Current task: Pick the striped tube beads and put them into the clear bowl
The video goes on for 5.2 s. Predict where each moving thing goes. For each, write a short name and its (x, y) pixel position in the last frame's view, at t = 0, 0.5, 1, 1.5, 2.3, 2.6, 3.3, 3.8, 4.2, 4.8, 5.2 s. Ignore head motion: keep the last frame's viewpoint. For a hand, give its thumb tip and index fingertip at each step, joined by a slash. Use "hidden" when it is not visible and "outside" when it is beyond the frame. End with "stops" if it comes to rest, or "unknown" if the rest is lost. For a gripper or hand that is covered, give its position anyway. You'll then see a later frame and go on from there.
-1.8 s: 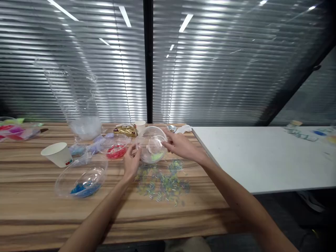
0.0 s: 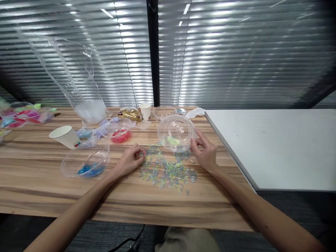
clear plastic bowl with yellow-green beads: (176, 134) (176, 134) (174, 135) (174, 136) (174, 136) (173, 137) (173, 137) (173, 138) stops
right hand: (193, 140)/(193, 127) (193, 140)/(193, 127) (193, 140)/(191, 128) (192, 140)/(190, 128) (192, 139)/(190, 129) (191, 139)/(188, 130) stops

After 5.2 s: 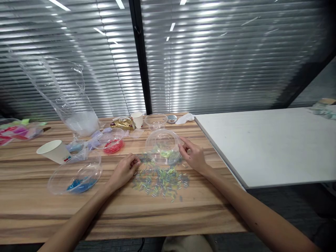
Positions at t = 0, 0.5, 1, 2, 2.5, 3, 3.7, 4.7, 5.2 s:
clear plastic bowl with yellow-green beads: (163, 147) (163, 147) (162, 148) (160, 152) (160, 153) (160, 153) (160, 154) stops

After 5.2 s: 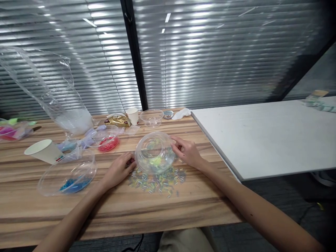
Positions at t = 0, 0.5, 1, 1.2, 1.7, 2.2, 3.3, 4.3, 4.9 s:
clear plastic bowl with yellow-green beads: (155, 153) (155, 149) (157, 144) (157, 144) (157, 146) (156, 146) (156, 148) (155, 151) (155, 151)
right hand: (173, 145)/(168, 138) (174, 143)/(168, 137) (177, 141)/(173, 132) (178, 140)/(173, 132) (178, 141)/(172, 134) (178, 140)/(172, 133) (177, 142)/(171, 134) (175, 144)/(169, 136) (174, 144)/(168, 136)

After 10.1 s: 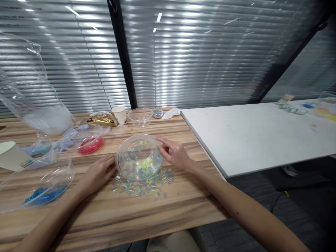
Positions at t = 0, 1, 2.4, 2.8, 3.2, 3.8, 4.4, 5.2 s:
clear plastic bowl with yellow-green beads: (139, 157) (138, 160) (139, 158) (139, 159) (139, 160) (138, 161) (138, 161) (139, 170)
right hand: (160, 147)/(154, 139) (160, 147)/(154, 140) (160, 147)/(154, 139) (160, 147)/(154, 139) (160, 148)/(154, 139) (160, 148)/(153, 141) (159, 148)/(153, 141) (156, 152)/(151, 145)

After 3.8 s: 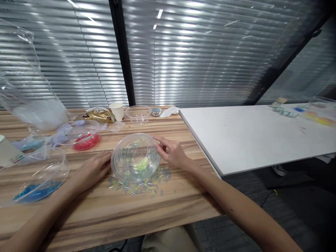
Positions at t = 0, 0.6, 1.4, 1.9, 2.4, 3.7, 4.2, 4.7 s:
clear plastic bowl with yellow-green beads: (135, 158) (135, 158) (136, 167) (136, 169) (136, 170) (134, 160) (136, 155) (137, 156)
right hand: (157, 145)/(151, 139) (157, 145)/(151, 138) (154, 150)/(149, 143) (154, 150)/(148, 143) (153, 151)/(148, 144) (157, 145)/(153, 140) stops

